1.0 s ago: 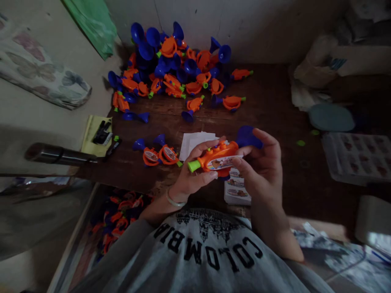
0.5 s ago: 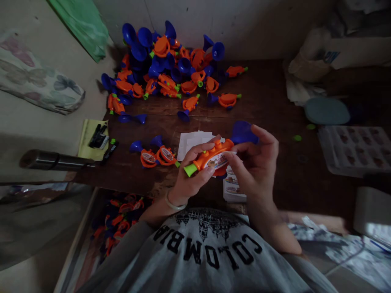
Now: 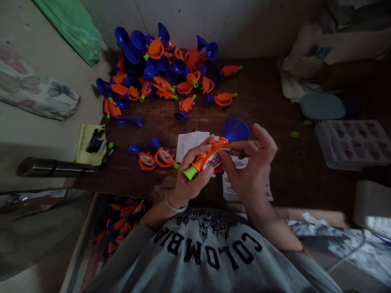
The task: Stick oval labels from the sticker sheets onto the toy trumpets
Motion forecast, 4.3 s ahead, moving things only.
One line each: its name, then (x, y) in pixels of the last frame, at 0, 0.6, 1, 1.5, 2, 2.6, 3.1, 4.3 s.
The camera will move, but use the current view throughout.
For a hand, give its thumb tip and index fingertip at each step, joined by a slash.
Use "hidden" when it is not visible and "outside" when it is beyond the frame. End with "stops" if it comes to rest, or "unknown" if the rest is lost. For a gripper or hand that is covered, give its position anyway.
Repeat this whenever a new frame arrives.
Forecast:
orange and blue toy trumpet: (211, 153) (145, 150) stops
nearly empty sticker sheet: (195, 142) (211, 153) (209, 152) (204, 149) (204, 153) (205, 154) (206, 159) (206, 155)
oval label: (214, 161) (161, 153) (146, 150) stops
oval label: hidden (209, 165) (209, 165) (209, 165) (209, 167) (212, 167) (226, 188) (229, 160)
oval label: hidden (209, 158) (209, 158) (209, 158) hidden hidden (216, 173) (222, 173)
left hand: (212, 169)/(209, 148) (159, 156)/(154, 143) (201, 173)/(205, 157) (201, 166)/(202, 153) (206, 139)/(206, 131) (207, 142)/(208, 136) (197, 133)/(198, 130) (202, 135)/(203, 133)
right hand: (220, 152)/(256, 122) (217, 160)/(224, 139) (211, 164)/(218, 142) (214, 153)/(217, 140) (215, 162)/(212, 153) (220, 164)/(213, 162) (229, 184)/(230, 185) (229, 171)/(229, 166)

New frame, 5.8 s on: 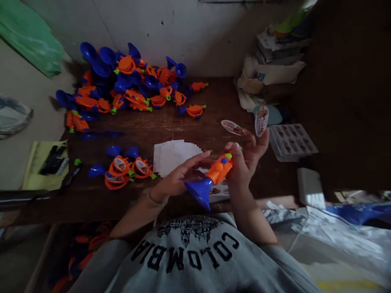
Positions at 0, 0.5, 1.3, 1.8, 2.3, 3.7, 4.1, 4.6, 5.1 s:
orange and blue toy trumpet: (217, 172) (191, 159) (190, 161) (187, 161) (187, 163) (191, 159) (192, 160) (190, 159) (185, 161)
oval label: (261, 120) (241, 122) (230, 129) (231, 131) (230, 127) (193, 166) (193, 167) (192, 167) (191, 165)
oval label: (233, 127) (209, 162) (198, 164) (194, 164) (194, 165) hidden hidden hidden hidden
left hand: (206, 183)/(214, 161) (195, 170)/(188, 144) (199, 178)/(188, 152) (195, 170)/(188, 153) (195, 173)/(188, 156) (190, 176)/(186, 146) (190, 179)/(187, 147) (191, 174)/(186, 150) (191, 176)/(185, 152)
right hand: (230, 148)/(264, 129) (219, 152)/(252, 128) (206, 160)/(239, 137) (205, 160)/(238, 140) (201, 161)/(236, 142) (200, 160)/(204, 158) (200, 161)/(203, 159) (199, 160)/(199, 159) (201, 155)/(215, 136)

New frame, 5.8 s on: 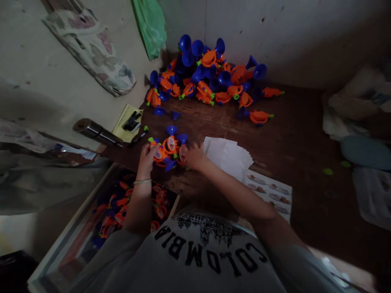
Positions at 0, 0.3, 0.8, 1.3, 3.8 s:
orange and blue toy trumpet: (171, 143) (131, 176) hidden hidden hidden
orange and blue toy trumpet: (143, 186) (121, 191) hidden hidden hidden
orange and blue toy trumpet: (162, 160) (125, 195) hidden hidden hidden
orange and blue toy trumpet: (183, 152) (144, 185) hidden hidden hidden
pile of toy trumpets: (206, 79) (206, 79) (206, 79) (206, 79) (214, 96)
right hand: (182, 161)/(182, 146) (150, 197)/(143, 179) (208, 149)/(210, 132) (256, 189)/(257, 167) (226, 77)/(227, 73)

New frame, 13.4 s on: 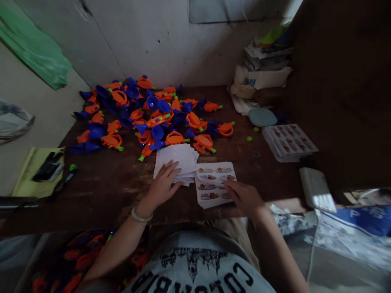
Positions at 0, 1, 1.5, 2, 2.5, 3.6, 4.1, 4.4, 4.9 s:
full sticker sheet: (216, 181) (209, 161) (219, 171) (213, 184) (150, 152) (149, 173) (167, 164) (171, 170) (174, 173)
full sticker sheet: hidden (211, 161) (221, 168) (205, 164) (239, 170) (218, 180) stops
left hand: (183, 180)/(183, 170) (198, 177)/(196, 167) (199, 179)/(194, 161) (190, 177)/(183, 158) (145, 169)/(143, 167) (156, 166)/(158, 173) (168, 169)/(165, 173) (172, 170)/(168, 171) (173, 169)/(171, 172)
right hand: (228, 185)/(221, 184) (221, 177)/(224, 163) (229, 176)/(229, 165) (229, 183)/(227, 173) (241, 179)/(243, 170) (203, 188)/(198, 175) (198, 182)/(199, 169) (198, 182)/(198, 169) (196, 182)/(195, 169)

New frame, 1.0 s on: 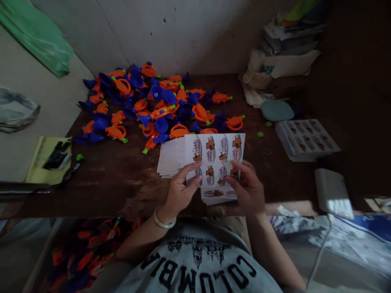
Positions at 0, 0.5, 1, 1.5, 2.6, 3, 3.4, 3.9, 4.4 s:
full sticker sheet: (214, 159) (224, 169) (218, 183) (152, 148) (152, 168) (170, 159) (174, 166) (177, 169) (204, 163)
full sticker sheet: (218, 160) (227, 168) (210, 163) (247, 170) (223, 179) stops
left hand: (202, 176)/(200, 164) (203, 178)/(198, 158) (193, 175)/(187, 155) (147, 165)/(144, 162) (159, 161)/(161, 169) (171, 165)/(168, 168) (175, 166)/(171, 167) (176, 166)/(174, 168) (180, 167)/(182, 162)
right hand: (226, 176)/(231, 161) (235, 176)/(236, 164) (235, 183)/(233, 173) (248, 179)/(250, 169) (206, 186)/(202, 172) (202, 179)/(203, 165) (201, 178)/(202, 165) (199, 178)/(199, 165) (219, 177)/(221, 166)

